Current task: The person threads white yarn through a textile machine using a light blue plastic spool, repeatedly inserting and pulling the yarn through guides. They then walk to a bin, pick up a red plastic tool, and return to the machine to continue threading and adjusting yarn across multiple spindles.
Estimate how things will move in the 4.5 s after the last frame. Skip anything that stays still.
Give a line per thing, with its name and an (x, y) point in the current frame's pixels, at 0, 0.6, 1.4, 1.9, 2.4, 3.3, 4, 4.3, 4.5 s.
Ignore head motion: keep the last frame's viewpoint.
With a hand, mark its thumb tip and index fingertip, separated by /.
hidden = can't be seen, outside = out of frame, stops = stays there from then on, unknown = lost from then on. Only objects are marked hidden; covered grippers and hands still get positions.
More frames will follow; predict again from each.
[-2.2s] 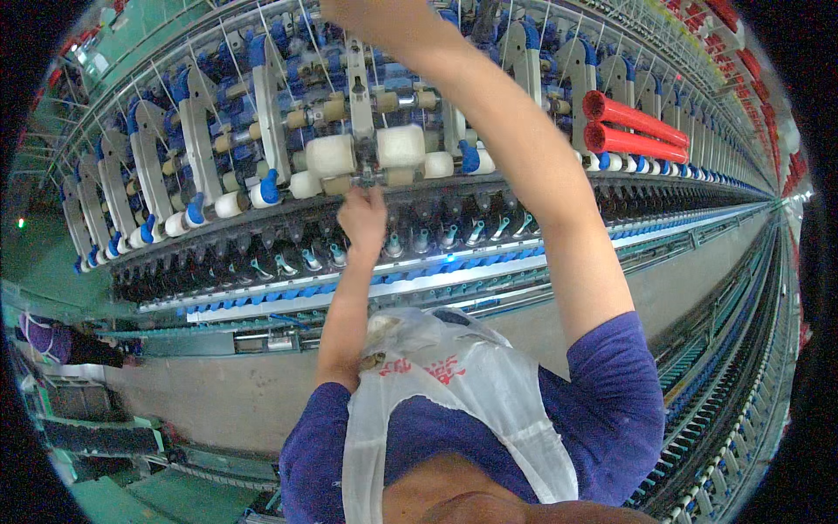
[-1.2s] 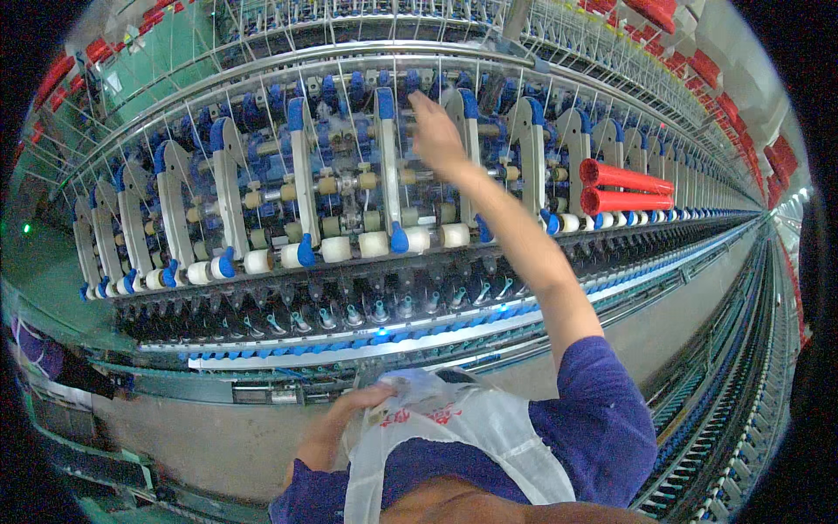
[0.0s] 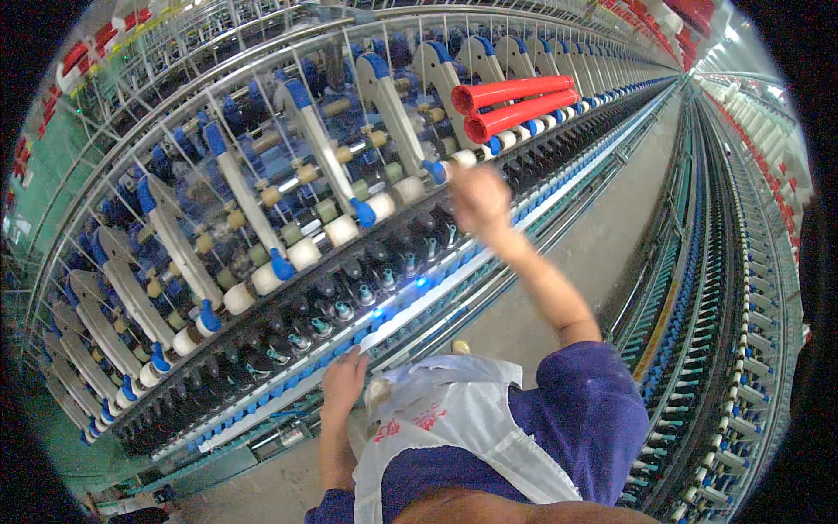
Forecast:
white yarn bobbin on light blue tube: hidden hidden (413, 284) (417, 285) (423, 277) (441, 256) (449, 279) (409, 356) (353, 388)
left hand: (365, 361)/(357, 350) (482, 316)/(470, 309) (475, 314)/(467, 312) (437, 263)/(421, 254) (451, 203)/(455, 219) (490, 247)/(429, 212) (470, 283)/(442, 253) (425, 346)/(413, 321) (371, 367)/(360, 353)
right hand: (461, 193)/(449, 173) (552, 87)/(542, 53) (423, 316)/(418, 314) (417, 324)/(413, 322) (475, 276)/(472, 256) (473, 220)/(467, 221) (469, 231)/(471, 229) (482, 211)/(481, 214) (465, 273)/(462, 269)

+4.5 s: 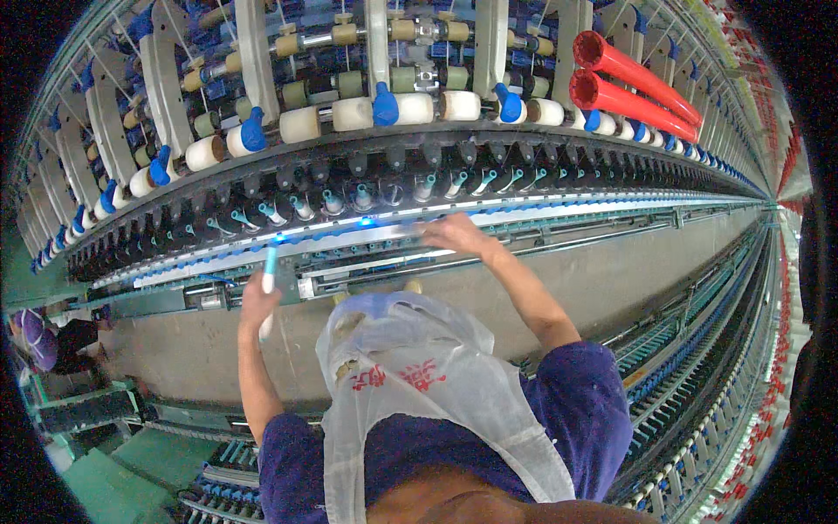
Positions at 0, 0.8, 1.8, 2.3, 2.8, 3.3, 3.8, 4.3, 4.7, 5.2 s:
white yarn bobbin on light blue tube: (267, 288) (378, 217) (426, 187) stops
left hand: (276, 283)/(273, 264) (365, 225)/(360, 208) (393, 245)/(392, 246) (422, 155)/(424, 145) (403, 175)/(401, 172) (396, 242)/(395, 245) (373, 254)/(370, 257) (369, 214)/(355, 197) (384, 153)/(381, 174) (353, 232)/(335, 163)
right hand: (424, 236)/(425, 229) (392, 180)/(395, 186) (443, 144)/(427, 155) (461, 104)/(462, 86) (434, 95)/(435, 86) (444, 129)/(452, 120) (436, 127)/(445, 123) (410, 244)/(410, 238) (417, 280)/(427, 270) (396, 250)/(388, 241)

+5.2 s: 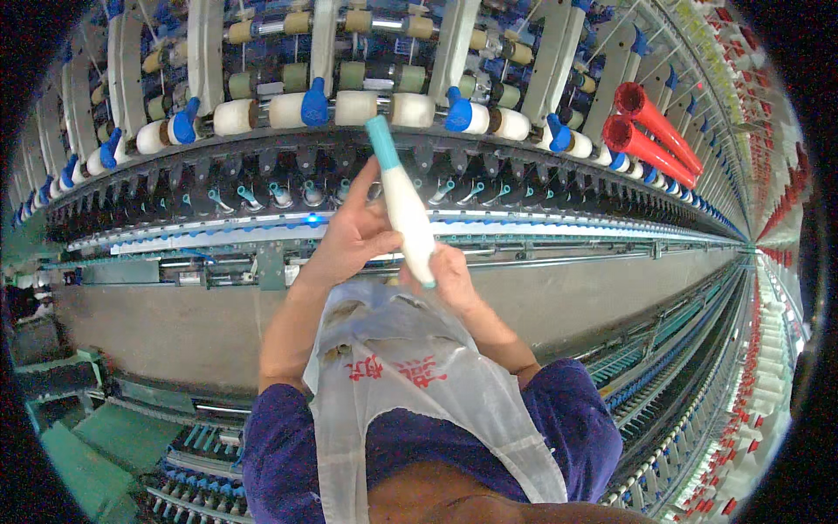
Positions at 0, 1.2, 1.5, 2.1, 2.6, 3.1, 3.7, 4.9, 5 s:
white yarn bobbin on light blue tube: (403, 206) (257, 279) (309, 259) (361, 240) (310, 263) (248, 278) (370, 193) (345, 189) (345, 189)
left hand: (396, 229)/(381, 154) (273, 277)/(276, 248) (312, 268)/(293, 221) (371, 253)/(345, 204) (315, 265)/(320, 237) (229, 248)/(234, 241) (373, 200)/(373, 177) (343, 237)/(338, 233) (342, 236)/(335, 232)
right hand: (420, 251)/(407, 241) (459, 186)/(454, 192) (366, 227)/(359, 214) (371, 228)/(372, 209) (456, 186)/(454, 188) (383, 217)/(379, 204) (382, 162)/(384, 173) (404, 209)/(403, 212) (392, 219)/(394, 222)

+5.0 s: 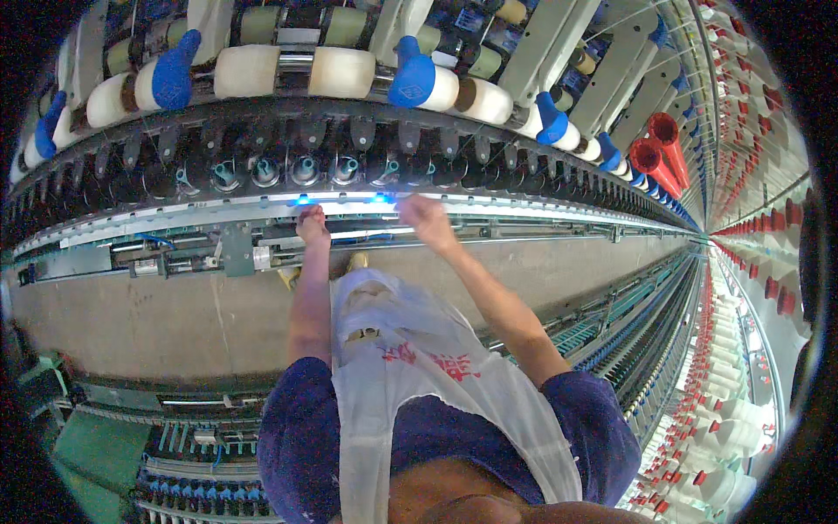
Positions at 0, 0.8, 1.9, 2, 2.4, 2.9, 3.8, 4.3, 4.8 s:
white yarn bobbin on light blue tube: (305, 169) (305, 169) (390, 209) (393, 216) (364, 226) (190, 288) (364, 159) (271, 171) (271, 171)
left hand: (314, 212)/(307, 207) (365, 193)/(357, 175) (420, 275)/(374, 146) (422, 280)/(383, 155) (378, 272)/(363, 210) (167, 264)/(176, 252) (367, 166)/(367, 145) (323, 209)/(325, 216) (292, 202)/(284, 196)
right hand: (398, 205)/(397, 208) (510, 97)/(516, 92) (466, 225)/(430, 205) (459, 209)/(422, 202) (398, 220)/(396, 218) (363, 227)/(358, 212) (385, 121)/(362, 136) (440, 117)/(393, 142) (351, 198)/(352, 207)

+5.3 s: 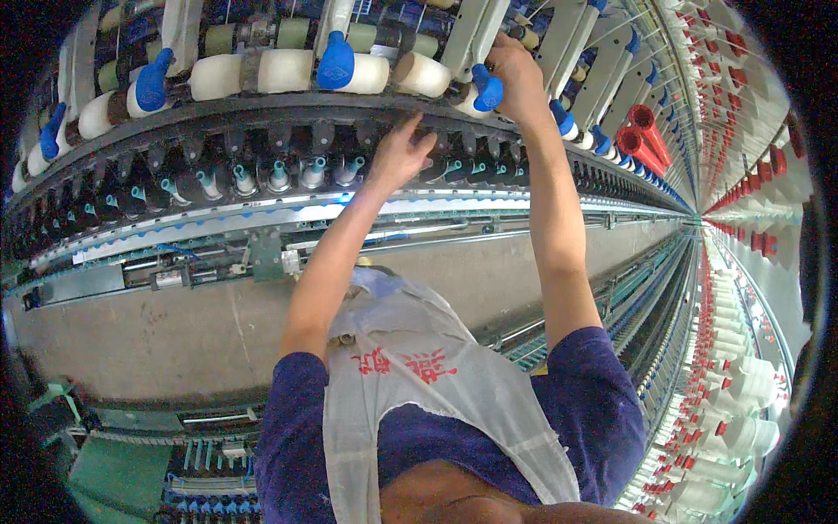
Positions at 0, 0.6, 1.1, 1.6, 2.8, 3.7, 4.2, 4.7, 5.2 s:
white yarn bobbin on light blue tube: (279, 176) (342, 166) (401, 191) (340, 183) (300, 243) (314, 254) (316, 222) (335, 217) (202, 286)
left hand: (434, 139)/(420, 116) (356, 161)/(343, 151) (421, 232)/(397, 125) (357, 221)/(330, 153) (310, 237)/(296, 198) (321, 232)/(313, 205) (326, 243)/(285, 173) (350, 243)/(308, 170) (218, 279)/(214, 251)
right hand: (474, 66)/(469, 55) (410, 260)/(402, 239) (430, 228)/(392, 230) (348, 209)/(358, 184) (311, 204)/(315, 204) (342, 183)/(339, 195) (355, 234)/(333, 259) (337, 189)/(338, 174) (398, 181)/(397, 183)

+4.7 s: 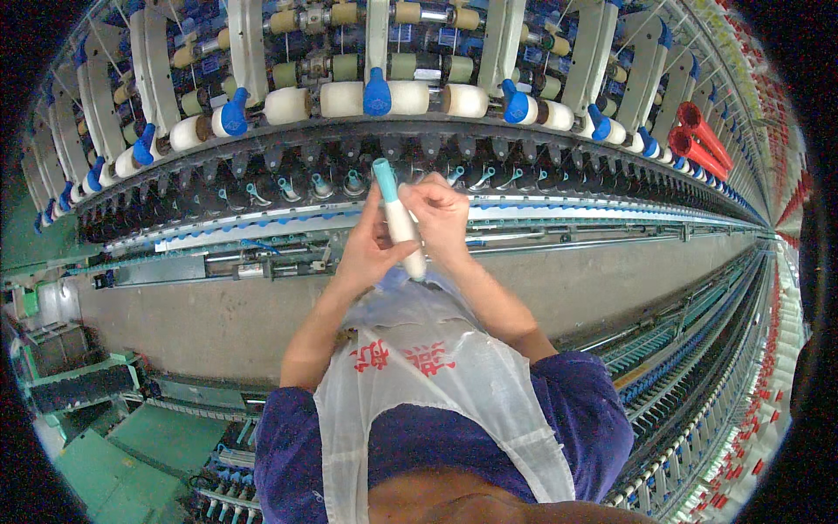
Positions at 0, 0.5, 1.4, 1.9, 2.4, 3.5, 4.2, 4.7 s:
white yarn bobbin on light blue tube: (399, 220) (281, 275) (321, 228) (425, 157) (417, 205) (277, 284) (262, 281) (282, 250)
left hand: (412, 243)/(375, 178) (294, 271)/(293, 246) (310, 229)/(303, 215) (426, 160)/(426, 144) (375, 177)/(410, 162) (292, 275)/(294, 262) (263, 244)/(266, 246) (276, 238)/(268, 224)
right hand: (399, 195)/(401, 182) (462, 188)/(461, 190) (426, 187)/(425, 173) (453, 144)/(440, 158) (467, 228)/(429, 257) (544, 182)/(542, 184) (424, 199)/(423, 187) (424, 196)/(420, 186)

